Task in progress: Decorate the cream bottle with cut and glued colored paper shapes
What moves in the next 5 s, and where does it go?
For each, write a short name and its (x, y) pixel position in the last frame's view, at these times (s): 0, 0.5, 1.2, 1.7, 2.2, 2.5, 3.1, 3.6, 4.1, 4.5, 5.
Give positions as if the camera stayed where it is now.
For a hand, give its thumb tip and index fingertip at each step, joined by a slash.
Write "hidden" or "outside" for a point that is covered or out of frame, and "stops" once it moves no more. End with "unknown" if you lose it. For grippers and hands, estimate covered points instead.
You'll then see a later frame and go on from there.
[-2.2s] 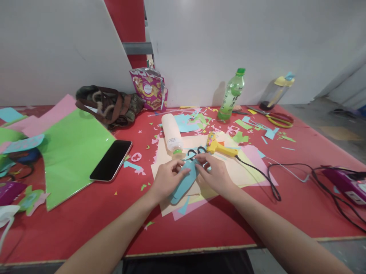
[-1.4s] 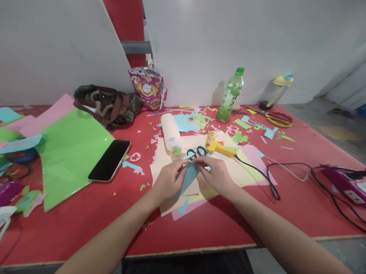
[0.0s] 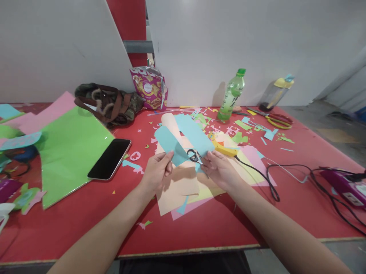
light blue rounded paper strip: (170, 145) (170, 151) (176, 152) (178, 162) (181, 172) (180, 176) (175, 194) (173, 180) (173, 188) (173, 186) (176, 178)
light blue rounded paper strip: (196, 136) (177, 158) (178, 160) (182, 175) (210, 186) (217, 185) (212, 184) (203, 179) stops
left hand: (174, 150)/(168, 167) (179, 160)/(181, 162) (177, 162)/(182, 154) (187, 171)/(189, 162) (184, 159)/(185, 162) (188, 159)/(185, 171) (185, 158)/(189, 167) (173, 149)/(183, 159) (187, 159)/(186, 161) (183, 175)/(188, 161) (185, 160)/(189, 161)
right hand: (207, 152)/(214, 161) (194, 166)/(196, 158) (195, 167)/(198, 163) (199, 164)/(195, 157) (205, 161)/(200, 152) (201, 157)/(200, 162) (200, 157)/(201, 162) (204, 153)/(204, 150) (223, 151)/(221, 142) (223, 149)/(221, 142) unknown

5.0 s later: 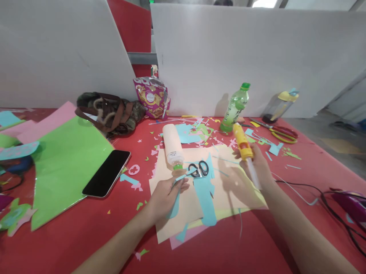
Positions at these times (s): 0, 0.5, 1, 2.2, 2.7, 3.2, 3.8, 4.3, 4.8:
light blue rounded paper strip: (176, 199) (175, 189) (179, 177) (176, 182) (177, 181) (177, 179) (178, 178) (177, 180) (176, 181)
yellow hot glue gun: (223, 163) (230, 168) (223, 186) (223, 187) (222, 186) (223, 182) (222, 180) (224, 165) (220, 159)
left hand: (186, 179)/(190, 179) (176, 177)/(181, 175) (176, 180)/(175, 184) (176, 179)/(175, 185) (175, 179)/(174, 184) (174, 178)/(173, 184) (171, 178)/(173, 184) (173, 176)/(172, 182) (176, 175)/(173, 180)

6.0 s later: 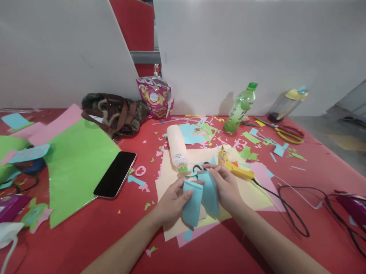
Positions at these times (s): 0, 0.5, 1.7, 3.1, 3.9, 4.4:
light blue rounded paper strip: (192, 202) (187, 197) (186, 188) (186, 191) (184, 189) (188, 189)
light blue rounded paper strip: (209, 193) (205, 200) (227, 194) (227, 195) (223, 194) (204, 185)
left hand: (195, 189)/(201, 182) (189, 185)/(192, 178) (189, 192)/(186, 198) (196, 198)/(187, 192) (196, 196)/(191, 175) (196, 197)/(192, 175)
right hand: (210, 168)/(214, 177) (209, 179)/(200, 175) (234, 168)/(214, 171) (232, 170)/(214, 173) (231, 172)/(214, 172) (204, 192)/(209, 177)

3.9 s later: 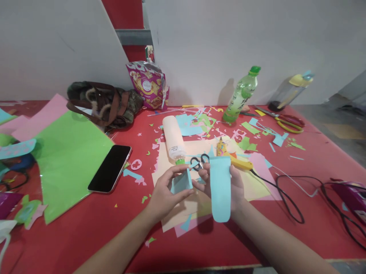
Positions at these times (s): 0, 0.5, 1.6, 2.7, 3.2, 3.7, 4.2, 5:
light blue rounded paper strip: (181, 183) (185, 183) (187, 184) (186, 185) (185, 184) (186, 184) (187, 188) (187, 181)
light blue rounded paper strip: (221, 189) (201, 179) (192, 182) (191, 183) (190, 182) (190, 182) (191, 187) (188, 181)
left hand: (193, 189)/(188, 168) (193, 191)/(189, 168) (194, 194)/(189, 170) (192, 192)/(188, 169) (192, 192)/(188, 168) (194, 194)/(190, 170) (195, 197)/(192, 172) (190, 187)/(186, 168)
right hand: (230, 164)/(212, 165) (201, 185)/(206, 170) (193, 196)/(190, 176) (191, 196)/(188, 177) (194, 202)/(189, 183) (200, 205)/(188, 188) (200, 197)/(189, 176) (208, 208)/(192, 186)

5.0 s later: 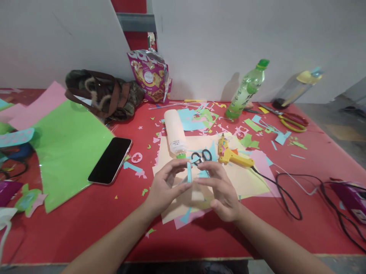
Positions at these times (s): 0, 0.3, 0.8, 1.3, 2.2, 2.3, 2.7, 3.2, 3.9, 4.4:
light blue rounded paper strip: (189, 175) (189, 177) (196, 172) (192, 173) (193, 171) (195, 171) (195, 165) (195, 163) (192, 177) (198, 179)
light blue rounded paper strip: (190, 175) (190, 177) (196, 171) (192, 173) (193, 171) (195, 171) (195, 165) (195, 163) (192, 177) (198, 179)
left hand: (192, 181)/(188, 163) (185, 173)/(181, 159) (187, 173)/(181, 159) (183, 171)/(185, 162) (182, 169)/(184, 166) (180, 166)/(181, 163) (175, 160)/(174, 157) (175, 160)/(174, 158) (193, 180)/(193, 168) (197, 186)/(198, 173)
right hand: (210, 202)/(195, 181) (187, 198)/(195, 170) (197, 181)/(202, 170) (201, 170)/(199, 173) (202, 167)/(199, 171) (203, 168)/(201, 169) (204, 166)/(206, 161) (208, 161)/(209, 161) (199, 171)/(198, 174) (197, 172)/(197, 173)

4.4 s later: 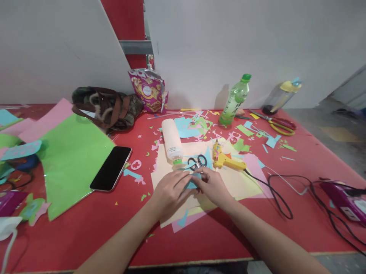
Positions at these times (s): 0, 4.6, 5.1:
light blue rounded paper strip: (193, 183) (184, 180) (183, 177)
light blue rounded paper strip: (193, 183) (187, 181) (185, 178)
left hand: (192, 189)/(193, 177) (181, 179)/(185, 173) (181, 176)/(183, 169)

